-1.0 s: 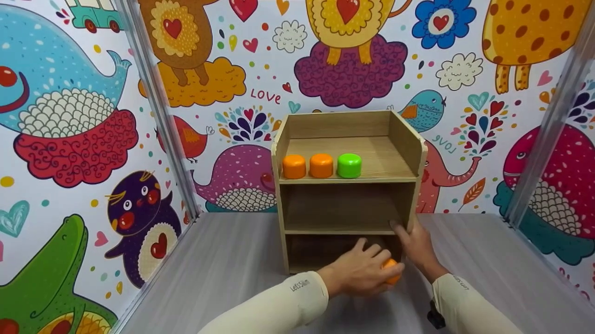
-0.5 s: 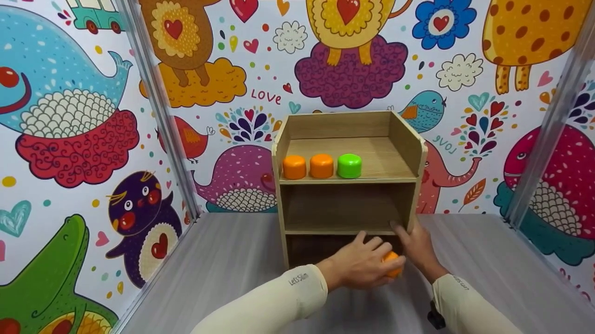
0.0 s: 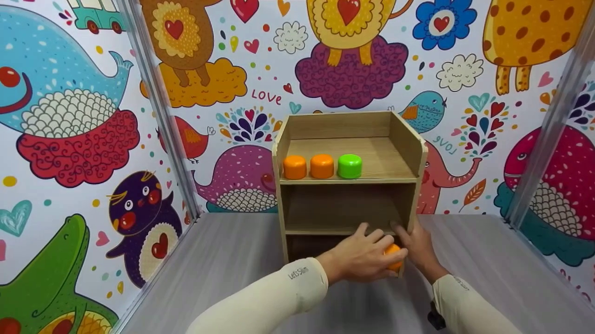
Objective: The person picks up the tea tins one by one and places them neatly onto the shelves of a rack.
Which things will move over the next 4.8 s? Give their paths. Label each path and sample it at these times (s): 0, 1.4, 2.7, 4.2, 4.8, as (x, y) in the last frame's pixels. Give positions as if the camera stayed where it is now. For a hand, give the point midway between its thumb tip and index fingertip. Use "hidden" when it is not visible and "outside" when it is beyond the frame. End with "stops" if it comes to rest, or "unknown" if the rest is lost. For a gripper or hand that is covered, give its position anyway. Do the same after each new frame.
orange tea tin: (393, 258) (395, 214) (390, 170) (382, 165) (383, 165)
left hand: (399, 269) (404, 225) (398, 178) (391, 171) (391, 171)

